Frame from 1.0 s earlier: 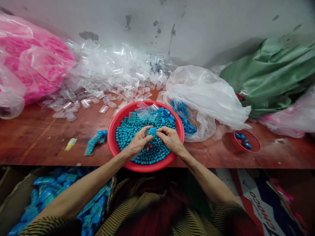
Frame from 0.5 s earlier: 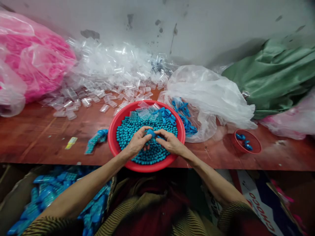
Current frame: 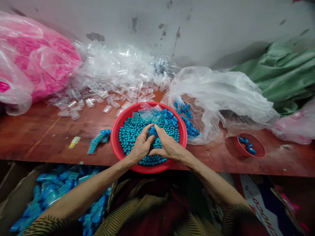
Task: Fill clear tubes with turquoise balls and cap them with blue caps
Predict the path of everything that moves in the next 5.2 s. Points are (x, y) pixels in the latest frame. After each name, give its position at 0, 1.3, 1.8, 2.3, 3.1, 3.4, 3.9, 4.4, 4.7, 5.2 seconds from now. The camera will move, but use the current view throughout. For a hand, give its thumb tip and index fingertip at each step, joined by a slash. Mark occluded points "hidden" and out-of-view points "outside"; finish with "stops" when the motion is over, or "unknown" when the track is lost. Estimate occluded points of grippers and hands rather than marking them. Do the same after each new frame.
clear plastic tube: (152, 137) (100, 135) (103, 140) (108, 148) stops
blue cap: (153, 131) (101, 131) hidden hidden hidden hidden hidden hidden hidden hidden
clear plastic tube: hidden hidden hidden (153, 139) (148, 131) (147, 141) (150, 133) (145, 139) (147, 139) (140, 139)
blue cap: hidden hidden hidden hidden hidden hidden hidden hidden (166, 127) (155, 132)
left hand: (156, 135)/(155, 125) (102, 134)/(100, 129) (127, 131)/(129, 127) (151, 144)/(153, 140) (152, 128)/(151, 128) (146, 145)/(146, 144) (155, 137)/(155, 135) (152, 132)/(150, 136) (151, 135)/(151, 134) (145, 134)/(144, 134)
right hand: (149, 149)/(151, 126) (144, 135)/(141, 135) (146, 140)/(148, 141) (151, 138)/(157, 142) (151, 131)/(152, 132) (161, 140)/(162, 138) (157, 131)/(157, 134) (164, 121)/(164, 120) (170, 128)/(168, 130) (159, 134)/(158, 132)

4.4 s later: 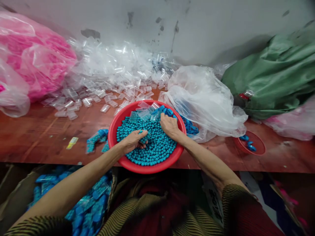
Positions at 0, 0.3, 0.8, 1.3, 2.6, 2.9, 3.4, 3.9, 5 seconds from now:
blue cap: hidden (165, 126) (154, 131) (158, 128) (150, 136) (149, 135) (151, 135) (149, 135) (149, 137)
left hand: (151, 132)/(149, 135) (149, 135)/(149, 133) (144, 134)/(142, 134) (147, 138)/(146, 137) (149, 142)/(150, 129) (150, 141)/(150, 130) (152, 141)/(152, 132) (150, 141)/(149, 129) (151, 140)/(152, 134)
right hand: (163, 120)/(163, 118) (169, 127)/(167, 128) (158, 133)/(157, 131) (156, 132)/(157, 129) (153, 139)/(150, 136) (157, 142)/(150, 138) (153, 139)/(152, 138) (153, 138)/(150, 136) (153, 140)/(149, 144)

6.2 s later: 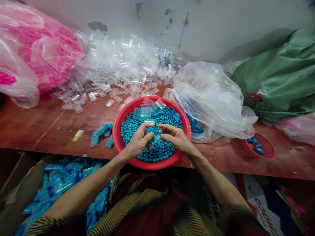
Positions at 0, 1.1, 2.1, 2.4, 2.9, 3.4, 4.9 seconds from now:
clear plastic tube: (152, 136) (150, 139) (103, 138) stops
blue cap: (152, 131) (148, 133) (108, 134) stops
blue cap: hidden hidden hidden hidden (169, 119) (166, 122) (156, 129)
left hand: (155, 133)/(154, 128) (154, 134)/(154, 131) (153, 136)/(156, 136) (153, 139)/(153, 135) (164, 133)/(164, 129) (158, 134)/(156, 131) (154, 132)/(152, 128)
right hand: (159, 136)/(155, 127) (144, 148)/(147, 122) (157, 135)/(155, 139) (171, 119)/(172, 117) (169, 123)/(168, 117) (167, 127)/(163, 126) (161, 129)/(159, 129)

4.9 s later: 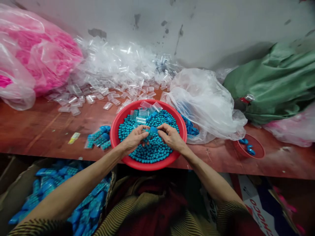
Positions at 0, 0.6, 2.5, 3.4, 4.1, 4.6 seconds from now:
clear plastic tube: (150, 135) (147, 138) hidden hidden (108, 124) (108, 124)
blue cap: (154, 130) (149, 133) hidden hidden (104, 121) (104, 121)
clear plastic tube: hidden hidden hidden (148, 126) (158, 131) (152, 130)
right hand: (159, 130)/(156, 131) (153, 136)/(149, 136) (148, 142)/(149, 124) (145, 132)/(145, 127) (165, 118)/(164, 117) (166, 124)/(163, 119)

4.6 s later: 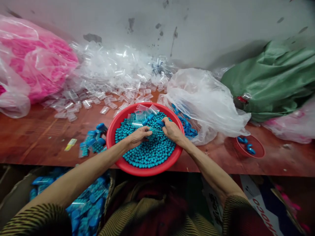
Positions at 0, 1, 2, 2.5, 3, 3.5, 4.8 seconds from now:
clear plastic tube: (149, 134) (151, 135) (148, 140) (147, 142) (147, 139) (148, 140) (90, 136)
blue cap: (161, 123) (154, 129) (150, 134) (149, 137) (149, 135) (148, 135) (90, 133)
left hand: (155, 133)/(152, 132) (155, 133)/(153, 133) (152, 138)/(150, 130) (152, 139)/(151, 131) (151, 138)/(150, 132) (153, 140)/(151, 129) (96, 129)/(93, 123)
right hand: (164, 127)/(161, 122) (160, 129)/(158, 130) (155, 135)/(154, 136) (155, 139)/(152, 142) (157, 132)/(155, 124) (142, 154)/(146, 127) (139, 127)/(136, 125)

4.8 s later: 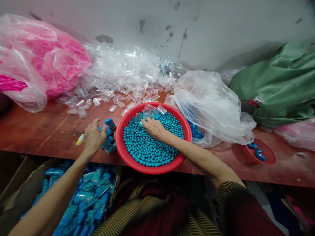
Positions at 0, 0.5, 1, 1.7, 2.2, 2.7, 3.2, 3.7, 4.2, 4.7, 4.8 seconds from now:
clear plastic tube: (143, 123) (146, 128) (156, 134) (147, 133) (149, 135) (152, 137) (149, 139) (150, 139) (153, 139) (154, 141) (155, 141)
blue cap: hidden hidden hidden (152, 120) (159, 126) (158, 132) (164, 132) (155, 130) (154, 134) (156, 136) (156, 137)
left hand: (106, 125)/(103, 119) (146, 128)/(147, 126) (157, 134)/(155, 133) (153, 131)/(150, 130) (153, 135)/(153, 130) (156, 138)/(155, 135) (153, 140)/(152, 136) (155, 137)/(152, 136) (156, 137)/(155, 131) (159, 139)/(158, 132) (160, 141)/(159, 132)
right hand: (146, 126)/(144, 123) (144, 134)/(143, 135) (165, 132)/(165, 129) (158, 117)/(156, 118) (165, 128)/(163, 127) (157, 132)/(156, 131) (161, 136)/(158, 129) (162, 133)/(155, 128) (159, 137)/(156, 137) (161, 140)/(158, 141) (162, 140)/(158, 140)

